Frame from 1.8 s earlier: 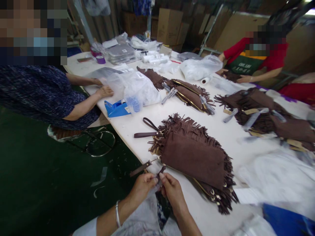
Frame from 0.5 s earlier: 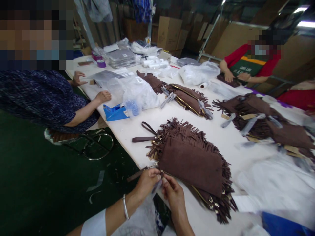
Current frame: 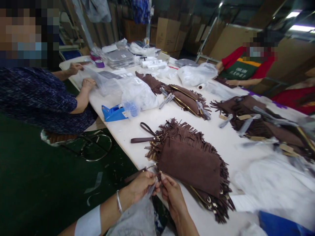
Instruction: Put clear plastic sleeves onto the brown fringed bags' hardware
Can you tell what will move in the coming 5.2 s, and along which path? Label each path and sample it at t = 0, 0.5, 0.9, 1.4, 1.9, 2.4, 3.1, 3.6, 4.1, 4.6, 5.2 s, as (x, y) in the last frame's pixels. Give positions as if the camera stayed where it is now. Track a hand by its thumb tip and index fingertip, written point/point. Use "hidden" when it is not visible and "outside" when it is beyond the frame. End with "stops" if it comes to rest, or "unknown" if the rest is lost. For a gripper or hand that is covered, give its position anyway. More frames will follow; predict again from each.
short clear plastic sleeve: (154, 186) (155, 182) (155, 183) (155, 180) (155, 186) (158, 184) stops
left hand: (161, 179)/(161, 183) (156, 175)/(158, 173) (160, 183)/(160, 174) (153, 188)/(156, 173) (157, 182)/(158, 185) (163, 179)/(163, 182) (161, 171)/(159, 179) (163, 170)/(159, 175) (163, 174)/(161, 176) (160, 175)/(160, 178) (160, 175)/(159, 176)
right hand: (162, 176)/(158, 177) (161, 174)/(162, 183) (161, 174)/(162, 183) (162, 174)/(163, 184) (162, 175)/(164, 183) (166, 177)/(162, 182) (164, 184)/(162, 190) (166, 178)/(163, 182) (165, 177)/(162, 178) stops

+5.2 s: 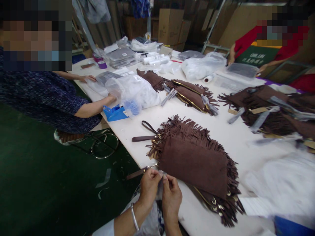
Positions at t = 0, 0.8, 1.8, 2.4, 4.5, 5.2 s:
left hand: (161, 173)/(160, 174) (159, 176)/(161, 177) (159, 176)/(161, 178) (161, 178)/(161, 184) unknown
right hand: (166, 177)/(164, 178) (163, 177)/(162, 178) (164, 177)/(160, 179) (165, 177)/(161, 182) outside unknown

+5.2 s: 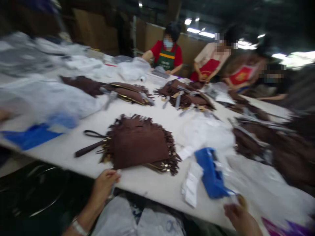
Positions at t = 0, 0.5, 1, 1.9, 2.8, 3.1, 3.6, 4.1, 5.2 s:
brown fringed bag: (140, 145) (136, 149) (134, 148) (134, 147) (134, 148) (135, 149) stops
short clear plastic sleeve: (114, 184) (113, 183) (113, 179) (111, 188) (113, 189) (113, 188) (115, 189) stops
piece of clear tape: (164, 182) (116, 175) (110, 173) (112, 175) (112, 177) (113, 179) (115, 179) (115, 179) hidden
left hand: (123, 169)/(119, 172) (113, 176)/(111, 176) (113, 177)/(111, 177) (112, 174)/(111, 177) (112, 176)/(112, 179) (112, 178)/(112, 181) (115, 177)/(114, 182) (115, 177)/(113, 184) (117, 176)/(115, 184)

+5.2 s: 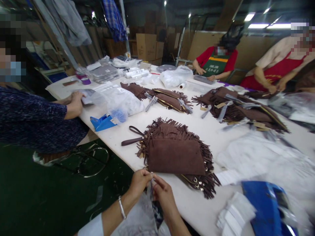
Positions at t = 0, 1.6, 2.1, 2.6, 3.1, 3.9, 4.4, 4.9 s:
short clear plastic sleeve: (151, 186) (150, 177) stops
long clear plastic sleeve: hidden hidden (230, 180) (232, 178) (235, 180) (167, 195) (142, 198) (127, 203)
right hand: (154, 184)/(152, 176) (171, 168)/(169, 161) (230, 188)/(229, 184) (235, 184)/(236, 189) (233, 190)/(230, 194) (179, 189)/(180, 198) (163, 186)/(164, 192) (150, 187)/(152, 190)

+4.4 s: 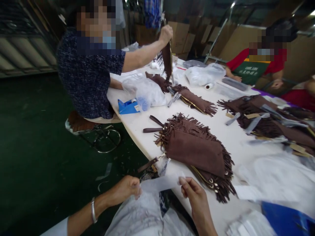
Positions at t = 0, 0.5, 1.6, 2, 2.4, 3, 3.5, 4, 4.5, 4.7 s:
long clear plastic sleeve: (159, 184) (144, 184) (127, 180) (125, 180) (125, 180) (125, 180) (125, 179) (127, 179) (137, 174) (137, 174)
left hand: (144, 191)/(138, 195) (124, 191)/(121, 195) (129, 177)/(128, 182) (125, 178)/(129, 177) (126, 178)/(130, 175) (127, 177)/(130, 173) (128, 176)/(130, 173) (130, 176)/(133, 174) (140, 174)/(141, 174) (140, 172)/(139, 173)
right hand: (183, 179)/(181, 185) (169, 176)/(168, 179) (142, 166)/(145, 169) (142, 165)/(143, 171) (143, 166)/(144, 171) (144, 165)/(144, 171) (144, 166)/(144, 172) (143, 167)/(144, 173) (145, 169)/(145, 174) (149, 167)/(148, 170)

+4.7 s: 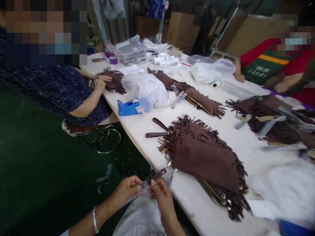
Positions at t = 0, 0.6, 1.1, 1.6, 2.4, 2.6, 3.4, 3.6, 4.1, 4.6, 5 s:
brown fringed bag: (204, 160) (206, 161) (207, 161) (208, 159) (208, 159) (208, 159) (209, 161) (209, 162) (209, 162) (213, 163) (212, 164)
long clear plastic sleeve: (139, 189) (142, 180) (152, 171) (132, 170) (147, 171) (148, 171) (153, 178) (154, 184) (153, 190) (153, 187) (159, 188)
left hand: (142, 187)/(142, 187) (146, 178)/(145, 178) (157, 168)/(157, 169) (154, 165)/(157, 165) (166, 165)/(168, 164) (166, 164)/(168, 163) (167, 160)/(169, 158) (165, 167)/(164, 162) (165, 175)/(167, 174) (172, 173)/(171, 174) (175, 179)/(174, 181)
right hand: (154, 182)/(152, 183) (164, 169)/(162, 174) (166, 173)/(162, 172) (175, 164)/(171, 163) (172, 163)/(172, 166) (175, 163)/(171, 162) (178, 164)/(172, 158) (179, 165)/(172, 159) (177, 166)/(172, 162) (183, 169)/(177, 163) (175, 187)/(169, 181)

